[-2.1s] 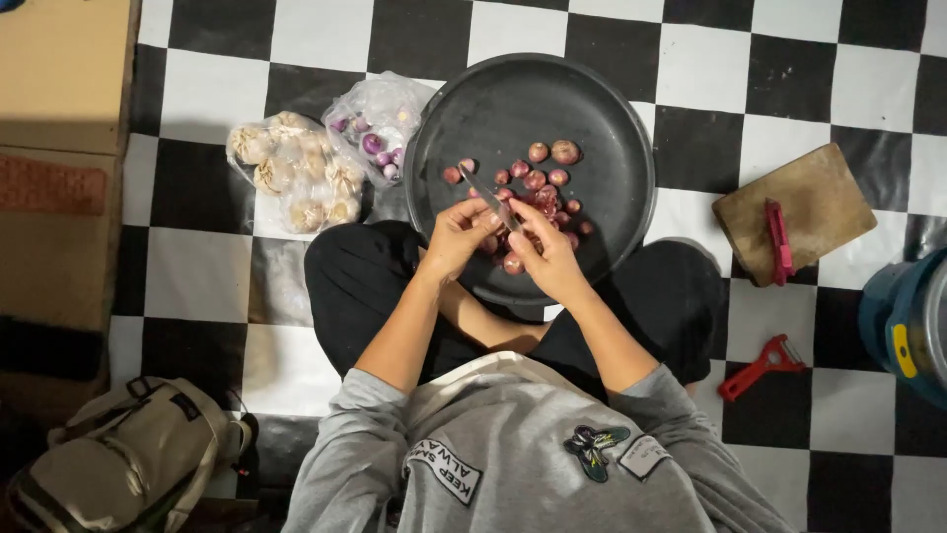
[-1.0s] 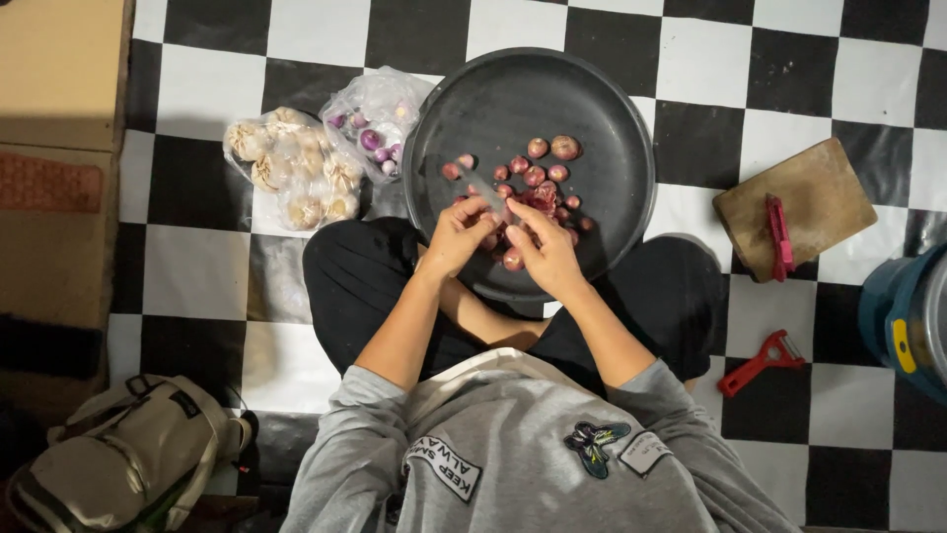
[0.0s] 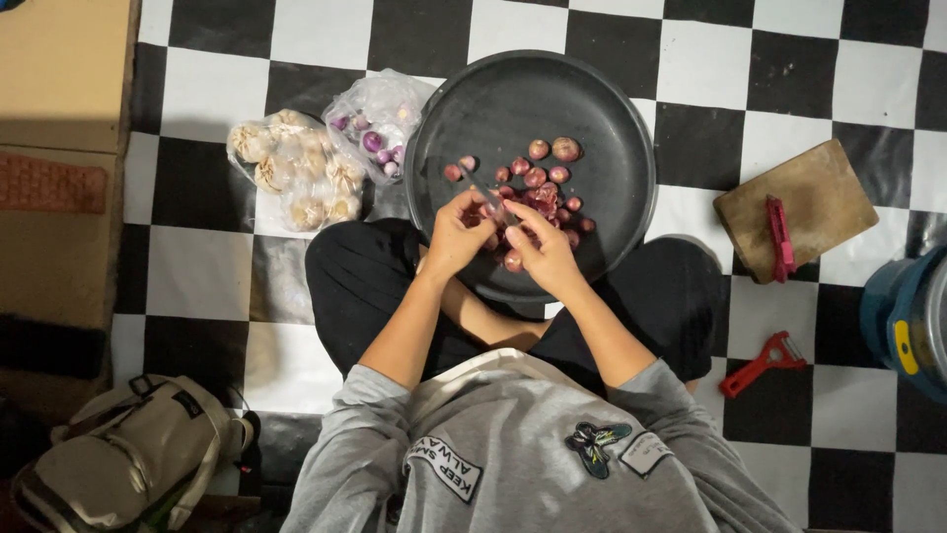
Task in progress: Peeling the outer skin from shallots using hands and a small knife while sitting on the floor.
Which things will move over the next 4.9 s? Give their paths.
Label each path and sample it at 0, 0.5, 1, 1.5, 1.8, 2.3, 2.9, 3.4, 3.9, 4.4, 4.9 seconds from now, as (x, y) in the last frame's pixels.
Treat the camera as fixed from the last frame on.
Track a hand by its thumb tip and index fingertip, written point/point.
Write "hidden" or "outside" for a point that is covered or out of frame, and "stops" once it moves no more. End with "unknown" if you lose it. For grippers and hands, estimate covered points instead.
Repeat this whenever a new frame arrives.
small steel knife: (500, 212) (519, 216) (510, 213) (517, 220) (520, 212) (511, 224) (522, 211) (518, 215) stops
right hand: (505, 232)/(503, 205) (523, 225)/(526, 195) (522, 225)/(515, 206) (519, 226)/(515, 200) (530, 218)/(520, 204) (517, 229)/(514, 204) (533, 215)/(518, 204) (529, 220)/(518, 205) stops

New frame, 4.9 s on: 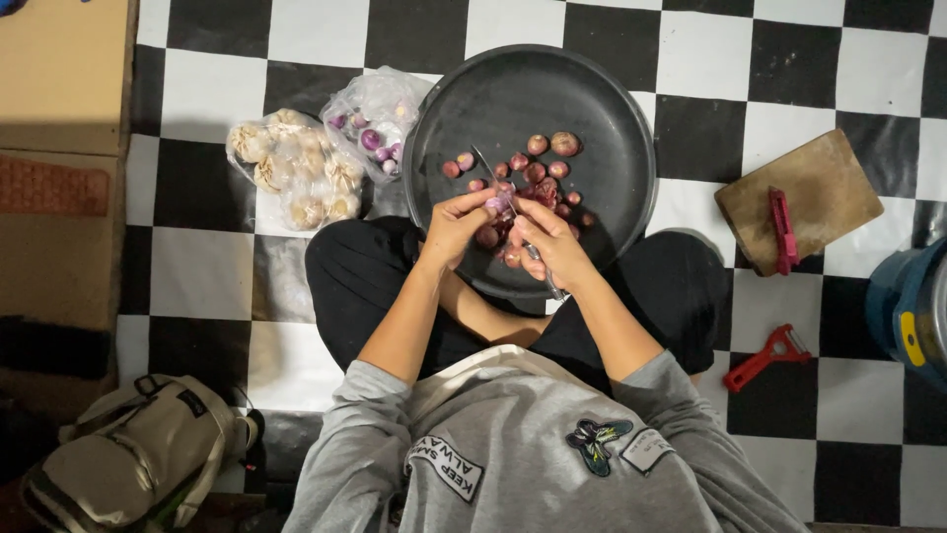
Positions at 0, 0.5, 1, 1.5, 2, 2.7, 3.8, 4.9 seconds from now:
left hand: (493, 210)/(490, 189) (491, 212)/(487, 178) (488, 218)/(482, 171) (489, 221)/(483, 166) (487, 223)/(481, 166) (489, 216)/(494, 192) (489, 203)/(496, 187) (484, 196)/(490, 178)
right hand: (523, 219)/(515, 200) (527, 219)/(521, 199) (528, 217)/(517, 205) (526, 217)/(518, 207) (526, 218)/(520, 208) (531, 212)/(521, 201) (530, 213)/(536, 195) (530, 213)/(529, 193)

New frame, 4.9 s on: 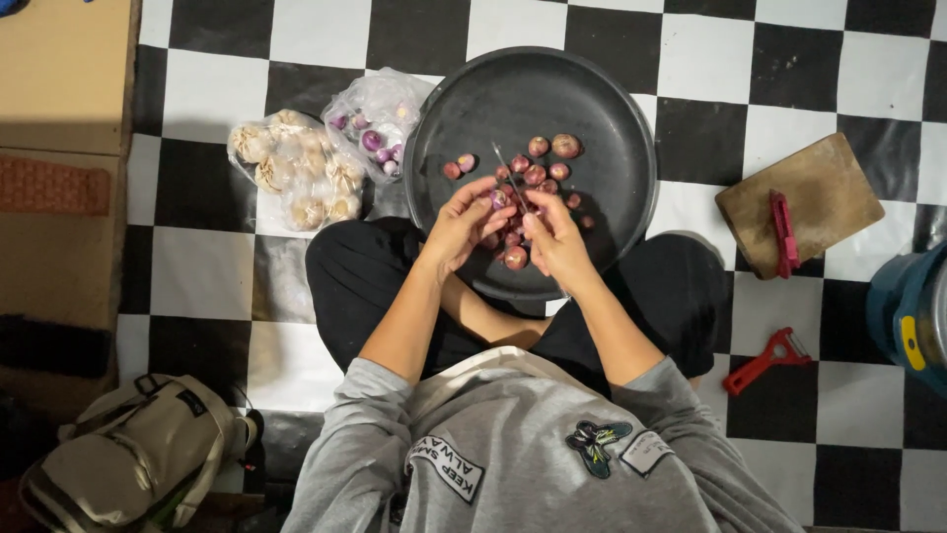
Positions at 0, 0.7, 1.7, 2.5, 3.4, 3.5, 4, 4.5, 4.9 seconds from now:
small steel knife: (525, 206) (520, 215) (554, 205) (495, 211) (500, 212) (503, 211) (530, 210) (527, 218) (502, 210)
small pale purple shallot: (497, 200) (501, 219) hidden hidden hidden hidden hidden hidden hidden
small pink shallot: (466, 163) (466, 163) (470, 164) (485, 213) (490, 222) (493, 221) (504, 210) (495, 202) (489, 213)
left hand: (486, 198)/(492, 180) (506, 221)/(503, 209) (473, 178)/(468, 158) (489, 215)/(489, 192) (500, 227)/(501, 222) (503, 229)/(503, 219) (502, 221)/(505, 197) (493, 208)/(492, 189) (497, 216)/(488, 208)
right hand: (532, 215)/(530, 195) (511, 223)/(513, 207) (555, 197)/(546, 198) (501, 236)/(502, 200) (504, 231)/(509, 213) (506, 228)/(512, 215) (540, 202)/(537, 209) (516, 221)/(525, 205) (503, 232)/(505, 206)

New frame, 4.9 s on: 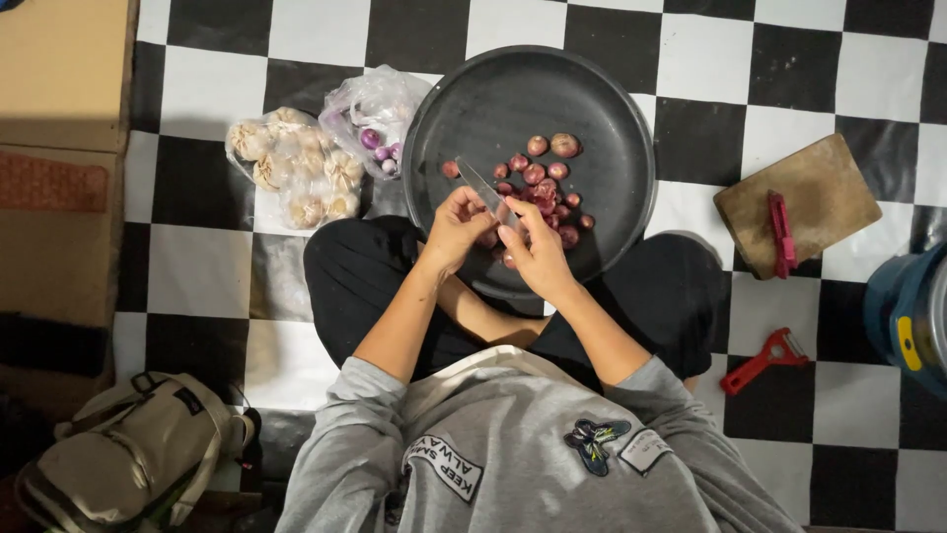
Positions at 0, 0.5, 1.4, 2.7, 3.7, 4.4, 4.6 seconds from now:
small steel knife: (500, 209) (531, 207) (505, 209) (549, 202) (540, 203) (561, 195) (564, 195)
small pink shallot: (487, 212) (501, 205) (494, 206) (491, 197) (369, 126) hidden hidden
left hand: (495, 215)/(486, 206) (494, 210)/(494, 189) (488, 204)/(493, 187) (482, 200)/(492, 175) (392, 132)/(359, 109) (450, 128)/(454, 140) (498, 181)/(491, 171)
right hand: (501, 231)/(504, 204) (536, 206)/(528, 198) (509, 227)/(510, 194) (553, 201)/(555, 195) (541, 204)/(535, 190) (566, 189)/(556, 178) (565, 190)/(557, 178)

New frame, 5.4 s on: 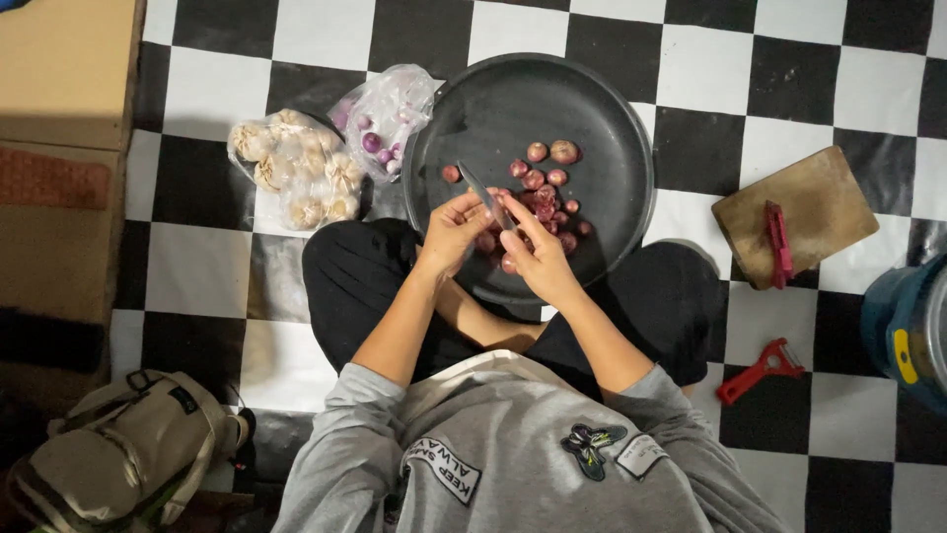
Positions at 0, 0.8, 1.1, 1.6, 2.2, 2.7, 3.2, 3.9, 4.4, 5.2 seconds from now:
small steel knife: (497, 212) (502, 209) (505, 210) (525, 215) (560, 212) (504, 214) (503, 211) (517, 222) (502, 215) (527, 216)
left hand: (495, 210)/(493, 189) (502, 223)/(498, 206) (505, 222)/(503, 202) (500, 220)/(499, 199) (492, 208)/(498, 187) (494, 210)/(496, 191) (501, 217)/(506, 204) (497, 215)/(504, 196) stops
right hand: (502, 235)/(505, 201) (507, 232)/(509, 211) (512, 227)/(513, 216) (536, 214)/(531, 216) (568, 193)/(548, 216) (508, 233)/(509, 198) (507, 231)/(509, 209) (521, 231)/(518, 207) (506, 238)/(505, 211) (534, 218)/(527, 209)

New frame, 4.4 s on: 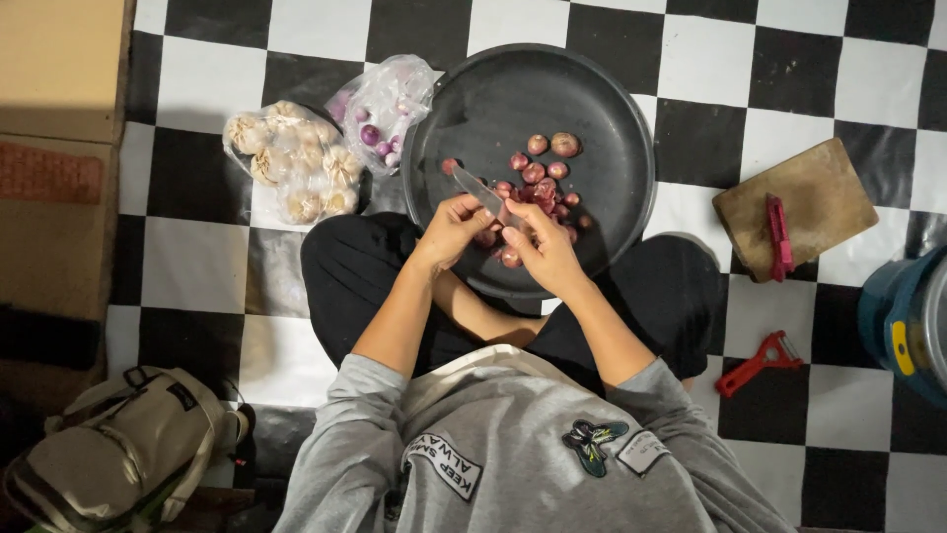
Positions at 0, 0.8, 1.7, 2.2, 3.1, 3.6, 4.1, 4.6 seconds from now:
small steel knife: (500, 210) (526, 211) (522, 215) (504, 211) (528, 211) (520, 217) (520, 218) (532, 211)
right hand: (505, 233)/(503, 206) (533, 213)/(525, 204) (528, 213)/(519, 192) (512, 228)/(519, 195) (534, 213)/(521, 198) (526, 223)/(516, 203) (526, 222)/(518, 203) (538, 210)/(527, 192)

